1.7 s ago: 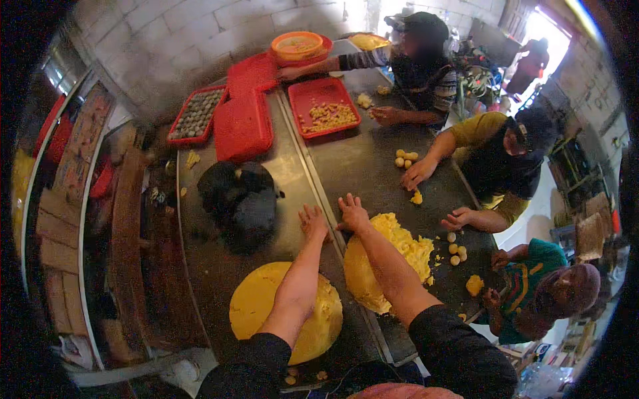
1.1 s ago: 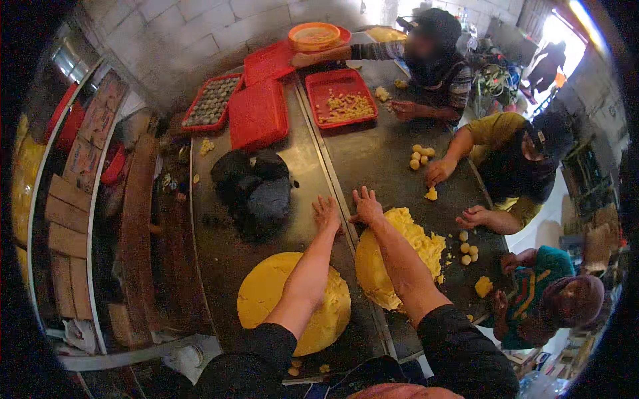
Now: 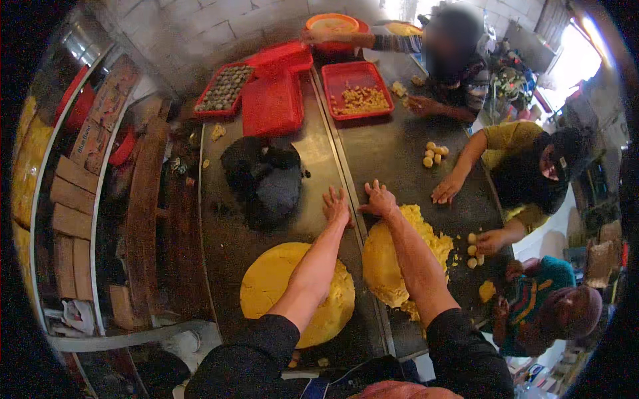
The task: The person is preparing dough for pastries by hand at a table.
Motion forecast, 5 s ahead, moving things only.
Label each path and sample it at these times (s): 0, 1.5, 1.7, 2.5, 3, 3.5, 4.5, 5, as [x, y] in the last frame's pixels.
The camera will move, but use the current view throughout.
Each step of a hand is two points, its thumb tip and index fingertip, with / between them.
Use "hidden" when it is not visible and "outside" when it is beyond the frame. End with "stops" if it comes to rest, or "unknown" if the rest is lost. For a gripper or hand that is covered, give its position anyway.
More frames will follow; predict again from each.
red plastic tray: [281, 57] [408, 145] [380, 157] [373, 178] [367, 187] stops
left hand: [344, 210]/[339, 187] [354, 220]/[350, 189] [320, 185]/[319, 183] [326, 200]/[314, 188] [377, 327]/[376, 313] [285, 367]/[265, 370] [294, 352]/[279, 351] [295, 348]/[282, 347]
right hand: [359, 211]/[368, 183] [429, 170]/[431, 167] [392, 180]/[396, 179] [418, 284]/[424, 276] [402, 344]/[406, 338] [395, 337]/[400, 329] [409, 323]/[412, 313] [407, 325]/[409, 316]

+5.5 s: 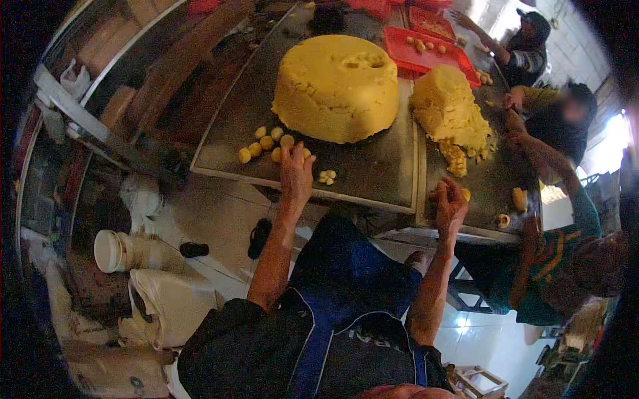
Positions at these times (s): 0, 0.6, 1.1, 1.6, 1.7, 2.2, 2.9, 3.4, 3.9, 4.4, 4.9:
bunch of small yellow dough balls: [271, 146] [265, 146] [260, 143] [259, 145] [255, 143] [241, 144] [222, 146] [265, 143] [411, 73] [410, 51] [418, 50]
left hand: [308, 154]/[297, 142] [233, 159]/[230, 157] [256, 157]/[248, 139] [254, 157]/[247, 151] [251, 148]/[245, 143] [235, 137]/[232, 135] [207, 136]/[215, 133] [250, 135]/[262, 131] [384, 55]/[386, 56] [390, 25]/[397, 33] outside/[386, 2]
right hand: [442, 185]/[445, 179] [301, 164]/[312, 138] [265, 158]/[282, 125] [265, 157]/[273, 132] [262, 147]/[266, 122] [251, 134]/[256, 123] [254, 143]/[262, 142] [275, 126]/[284, 126] [424, 65]/[408, 62] [437, 50]/[424, 39] [489, 50]/[475, 50]

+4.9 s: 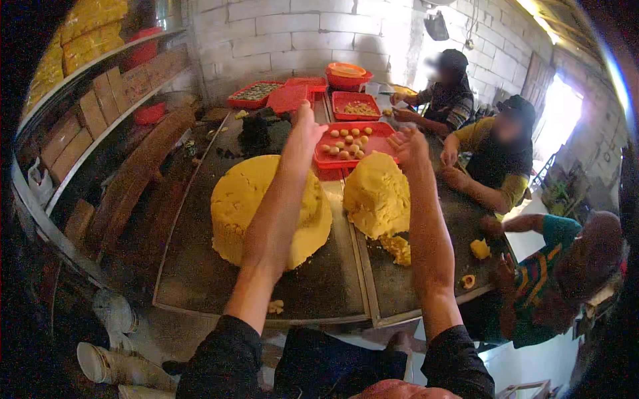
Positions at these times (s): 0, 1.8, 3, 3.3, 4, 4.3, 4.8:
small lump of yellow dough: [420, 278] [420, 278] [420, 278] [420, 278] [420, 278] [420, 278] [423, 265]
left hand: [305, 99]/[309, 107] [248, 360]/[240, 357] unknown
right hand: [415, 124]/[402, 128] [427, 299]/[437, 290] outside outside [420, 389]/[424, 383] [418, 285]/[425, 268] [424, 270]/[425, 262]

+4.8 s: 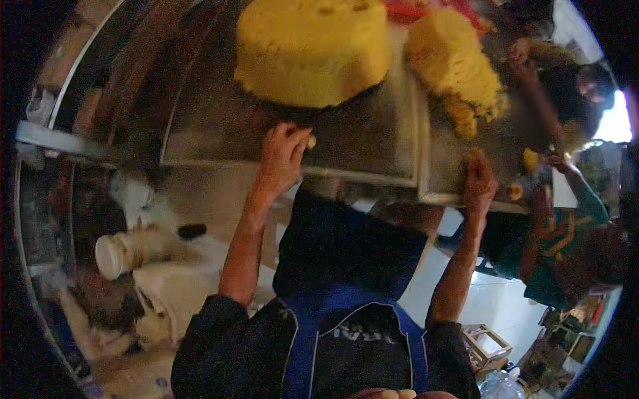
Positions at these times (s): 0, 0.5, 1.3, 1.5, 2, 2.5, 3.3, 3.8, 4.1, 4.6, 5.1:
small lump of yellow dough: [473, 154] [465, 157] [452, 164] stops
small yellow dough ball: hidden hidden hidden hidden hidden hidden hidden [420, 165] [383, 164] [397, 159] [395, 159]
left hand: [304, 146]/[306, 134] [294, 143]/[296, 133] [274, 149]/[268, 143] [333, 149]/[327, 146] [396, 140]/[385, 129] [395, 135]/[395, 122] [404, 139]/[400, 125] [375, 156]/[376, 150] [373, 162]/[379, 151] [405, 163]/[401, 159] [411, 157]/[404, 150]
right hand: [473, 160]/[475, 152] [462, 177]/[466, 168] [467, 168]/[472, 156] [473, 169]/[479, 159] [472, 172]/[476, 164] [444, 160]/[447, 153] [468, 172]/[471, 162] [420, 173]/[424, 161] [387, 177]/[391, 164] [402, 177]/[415, 157] [410, 168]/[427, 141]

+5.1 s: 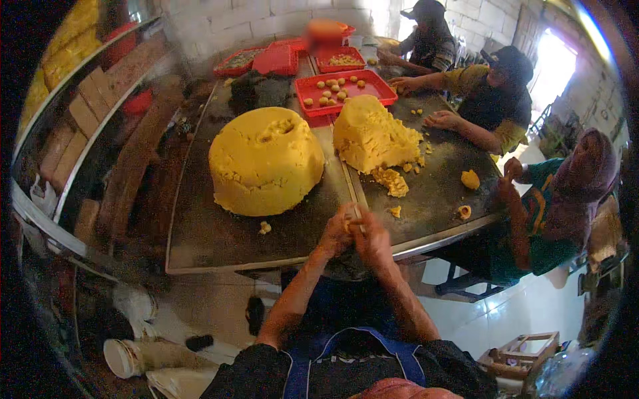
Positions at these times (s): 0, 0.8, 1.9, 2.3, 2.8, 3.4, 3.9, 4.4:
small yellow dough ball: [349, 225] hidden hidden [350, 223] [348, 221] [349, 223] [341, 224] [336, 220]
left hand: [362, 219]/[356, 217] [345, 218]/[343, 216] [358, 226]/[355, 221] [361, 224]/[357, 218] [362, 222]/[356, 220] [359, 221]/[350, 210] [361, 222]/[352, 224] [352, 213]/[345, 213]
right hand: [362, 228]/[367, 202] [342, 233]/[345, 208] [350, 231]/[353, 211] [356, 234]/[355, 209] [359, 228]/[365, 203] [357, 228]/[366, 198] [380, 213]/[385, 197] [393, 189]/[396, 185]

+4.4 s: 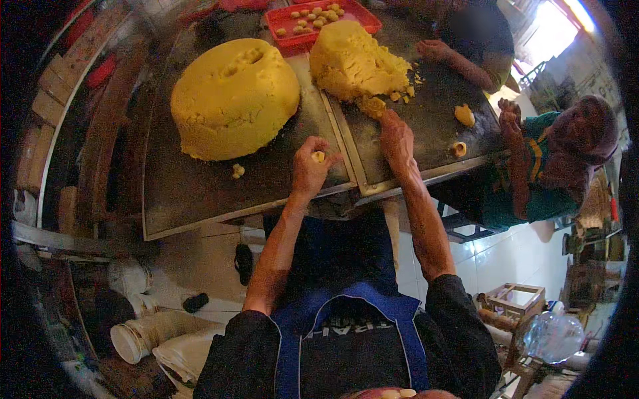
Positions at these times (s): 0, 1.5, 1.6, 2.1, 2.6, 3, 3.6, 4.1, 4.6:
small yellow dough ball: [318, 157] [271, 171] [271, 172] [272, 173] [303, 171] [328, 169] [330, 173] [325, 164] [302, 4]
left hand: [336, 149]/[328, 149] [283, 155]/[286, 166] [276, 152]/[284, 169] [289, 157]/[282, 162] [289, 161]/[287, 173] [334, 170]/[331, 161] [336, 141]/[327, 125] [340, 167]/[326, 134] outside
right hand: [381, 122]/[384, 118] [402, 145]/[404, 134] [409, 150]/[410, 137] [413, 143]/[413, 133] [347, 179]/[339, 163] [414, 140]/[416, 132] [418, 139]/[420, 131] [420, 137]/[423, 129] [417, 144]/[424, 133]

